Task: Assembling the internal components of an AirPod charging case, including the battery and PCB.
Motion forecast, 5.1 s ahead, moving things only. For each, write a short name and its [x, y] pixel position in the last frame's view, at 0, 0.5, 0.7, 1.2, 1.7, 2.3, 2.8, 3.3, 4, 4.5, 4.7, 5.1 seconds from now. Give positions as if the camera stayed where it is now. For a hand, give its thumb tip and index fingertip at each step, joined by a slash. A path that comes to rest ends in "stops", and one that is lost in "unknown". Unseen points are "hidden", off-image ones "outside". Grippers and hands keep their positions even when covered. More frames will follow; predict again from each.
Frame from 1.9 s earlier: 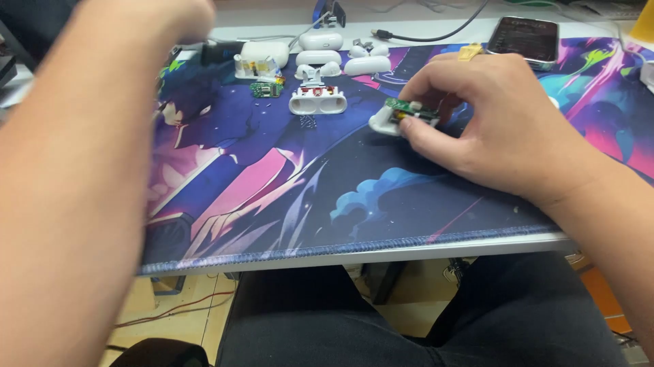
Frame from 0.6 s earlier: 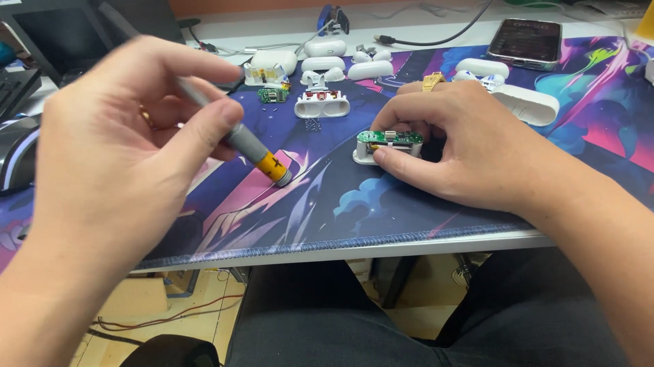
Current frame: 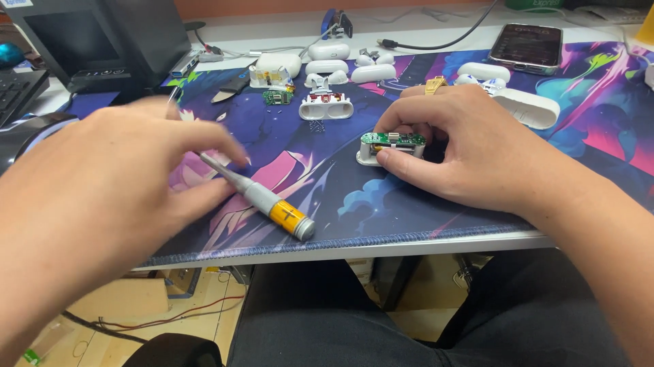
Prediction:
gray precision screwdriver with yellow band: [257, 196] [291, 78] [330, 22] [338, 53] [341, 57] [342, 55] [355, 46] [368, 44] [365, 24] [371, 29] [372, 47] [372, 39]
left hand: [227, 185]/[237, 173] [283, 101]/[291, 88] outside/[329, 12] outside/[334, 8] [348, 2]/[341, 31] [344, 0]/[341, 29] [347, 14]/[359, 19] [377, 3]/[392, 4] [384, 21]/[361, 29] [392, 11]/[358, 44] [382, 15]/[383, 15] [383, 18]/outside
right hand: [381, 156]/[378, 153] [367, 157]/[364, 149] [360, 158]/[358, 154] [356, 158]/[361, 153] [356, 159]/[362, 152] [357, 160]/[362, 149] [357, 159]/[364, 149] [358, 159]/[369, 151] [358, 160]/[368, 148] [367, 138]/[370, 150] stops

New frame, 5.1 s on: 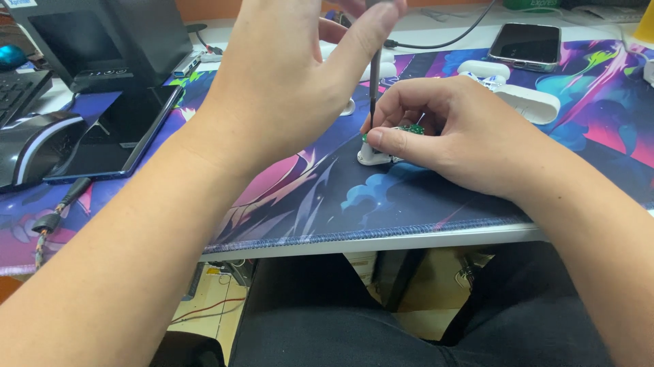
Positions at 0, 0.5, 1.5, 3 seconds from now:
gray precision screwdriver with yellow band: [377, 36] [375, 32] outside [384, 43]
white plastic inner case frame: [380, 155] [381, 155] [394, 141] [403, 133]
green circuit board with battery: [407, 129] [408, 129] [419, 121] [409, 117]
left hand: [388, 14]/outside [380, 22]/[386, 12] outside [367, 27]/[381, 67]
right hand: [372, 137]/[375, 147] [373, 138]/[375, 146] [379, 132]/[382, 119] [409, 139]/[422, 70]

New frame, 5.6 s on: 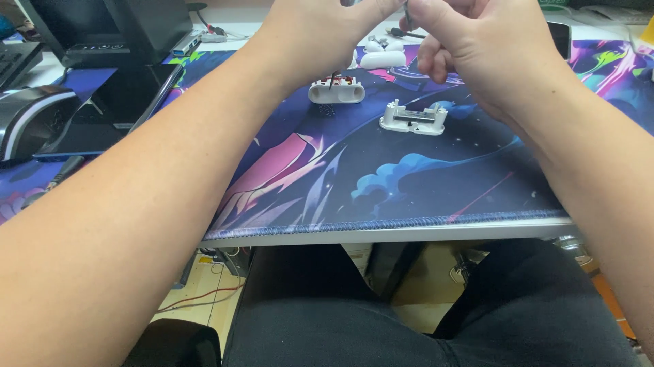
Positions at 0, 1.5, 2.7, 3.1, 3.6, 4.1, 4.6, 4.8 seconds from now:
gray precision screwdriver with yellow band: [340, 56] [393, 28] [400, 32] [400, 35] [405, 34] [404, 35] [400, 29] [387, 21]
green circuit board with battery: [408, 14] [438, 37] [454, 17] [455, 17] [461, 11] [457, 15] [458, 7] [455, 14]
left hand: outside/[375, 10] [430, 71]/[414, 61] [438, 49]/[429, 59] [439, 48]/[431, 59] [443, 46]/[432, 54] [441, 47]/[430, 53] [444, 40]/[433, 50] [444, 21]/[432, 34]
right hand: [414, 6]/[405, 4] [436, 55]/[425, 68] [455, 41]/[435, 62] [454, 43]/[434, 57] [460, 45]/[445, 67] [456, 42]/[447, 68] [454, 33]/[435, 52] [447, 23]/[436, 49]

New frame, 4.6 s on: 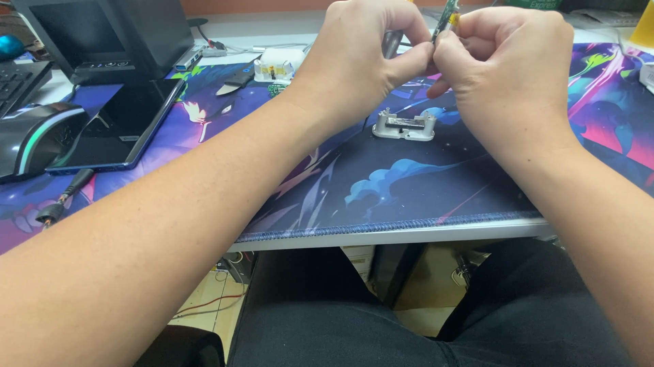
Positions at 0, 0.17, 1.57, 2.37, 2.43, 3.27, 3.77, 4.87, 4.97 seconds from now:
gray precision screwdriver with yellow band: [391, 44] [378, 38] hidden [295, 5] [272, 27] [189, 118] stops
green circuit board with battery: [447, 20] [444, 27] [397, 70] [410, 79] stops
small gray metal bar: [405, 122] [405, 122] [405, 122] [402, 121] [401, 119] [409, 126] [412, 132] [426, 143] [424, 139]
left hand: [435, 52]/[425, 61] [433, 34]/[422, 47] unknown
right hand: [444, 44]/[427, 63] [437, 36]/[428, 60] [405, 76]/[411, 66] [407, 128]/[407, 128] [408, 124]/[408, 130] [413, 138]/[409, 129] [412, 148]/[419, 134] [409, 134]/[422, 118] [411, 129]/[421, 112]

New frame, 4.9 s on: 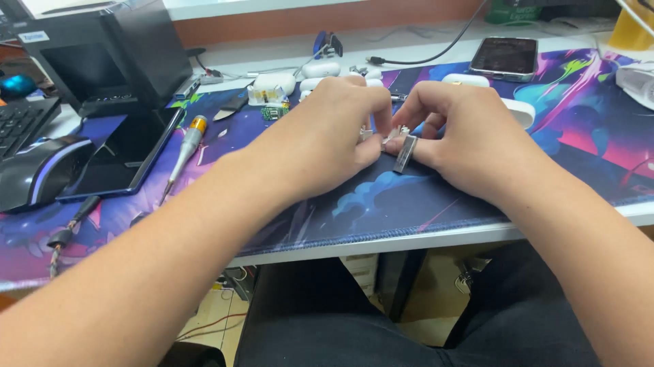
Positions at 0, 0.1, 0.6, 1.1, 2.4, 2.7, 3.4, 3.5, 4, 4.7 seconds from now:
white plastic inner case frame: [392, 136] [391, 133] [385, 138] [397, 126] [395, 126] [395, 126] [401, 124] [400, 122] [396, 117] [400, 122]
small gray metal bar: [405, 154] [406, 149] [384, 104] [379, 84] [396, 106] [376, 124] [364, 47] [363, 37] [362, 31] [411, 71]
left hand: [384, 136]/[381, 129] [375, 126]/[382, 114] [390, 103]/[399, 133] [374, 97]/[383, 100] [384, 120]/[379, 103] [370, 140]/[371, 128] [367, 39]/[368, 45] [356, 37]/[360, 41] [357, 29]/[350, 40] [402, 66]/[407, 64]
right hand: [393, 145]/[403, 130] [394, 140]/[402, 124] [398, 137]/[401, 123] [413, 118]/[411, 108] [391, 112]/[408, 105] [384, 128]/[400, 131] [411, 124]/[402, 128] [413, 122]/[403, 124] [410, 120]/[403, 110] [416, 119]/[406, 115]

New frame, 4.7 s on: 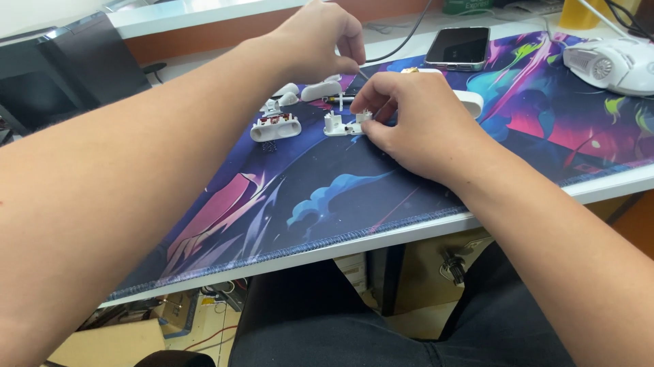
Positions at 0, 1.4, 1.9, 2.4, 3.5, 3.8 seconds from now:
small gray metal bar: [361, 73] hidden [307, 31] [327, 51] [333, 52] [335, 56]
right hand: [364, 121]/[355, 118] [355, 66]/[362, 66] unknown

